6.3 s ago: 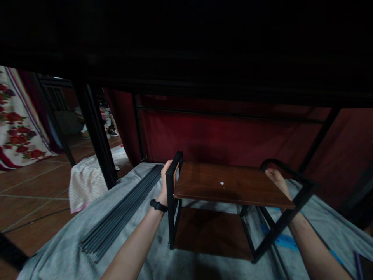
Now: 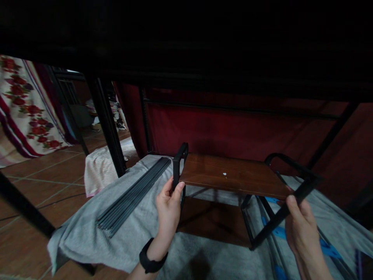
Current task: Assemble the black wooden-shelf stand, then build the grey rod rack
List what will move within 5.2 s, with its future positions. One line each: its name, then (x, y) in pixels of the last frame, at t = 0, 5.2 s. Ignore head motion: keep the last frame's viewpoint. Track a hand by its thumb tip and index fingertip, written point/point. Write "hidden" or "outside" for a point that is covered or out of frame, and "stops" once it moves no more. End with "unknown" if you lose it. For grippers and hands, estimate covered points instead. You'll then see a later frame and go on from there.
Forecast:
black metal stand with wooden shelves: (225, 184) outside
left hand: (183, 182)/(180, 174) outside

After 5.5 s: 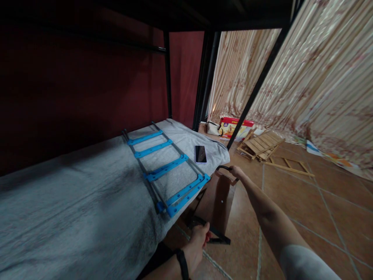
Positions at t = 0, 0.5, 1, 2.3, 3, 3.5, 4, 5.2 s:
black metal stand with wooden shelves: (217, 203) (218, 203) (218, 203) (207, 214) stops
blue and grey ladder-like rack frame: (165, 167) (165, 167) (165, 167) (167, 169) (148, 179) (117, 192) (57, 225) hidden
left hand: (211, 223)/(210, 235) (211, 221)/(210, 232) (211, 222)/(207, 230) outside (98, 273)/(107, 269) (96, 271)/(103, 257) (118, 254)/(119, 240) outside
right hand: (226, 172)/(228, 172) (230, 172)/(228, 170) (231, 174)/(231, 166) (199, 175)/(201, 176) (187, 179)/(193, 183) (161, 194)/(169, 188) (105, 227)/(120, 216) unknown

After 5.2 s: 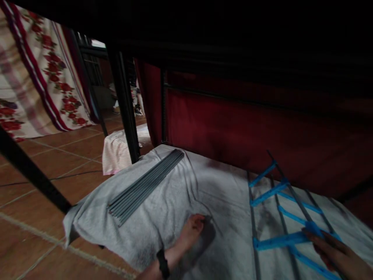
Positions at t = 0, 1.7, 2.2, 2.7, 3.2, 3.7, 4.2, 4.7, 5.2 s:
grey metal rod: hidden (177, 194) (209, 203) outside hidden outside outside outside outside
left hand: (202, 226)/(205, 221) (175, 196)/(177, 192) (186, 198)/(198, 200) (215, 208)/(217, 200) (215, 236)/(217, 233) (216, 238)/(218, 231) (218, 238)/(222, 225) (224, 234)/(231, 227) (243, 245)/(249, 241)

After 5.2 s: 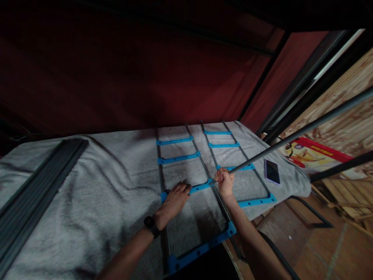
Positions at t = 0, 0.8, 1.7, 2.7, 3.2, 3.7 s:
grey metal rod: (288, 140) (279, 101) hidden hidden hidden hidden
left hand: (188, 196)/(192, 189) (190, 195)/(194, 190) (190, 195)/(193, 188) (89, 217)/(95, 206) (18, 246)/(29, 238) (95, 205)/(91, 214)
right hand: (219, 171)/(224, 180) (212, 172)/(218, 179) (215, 165)/(219, 173) (220, 177)/(222, 169) (223, 192)/(225, 184) (211, 203)/(208, 195)

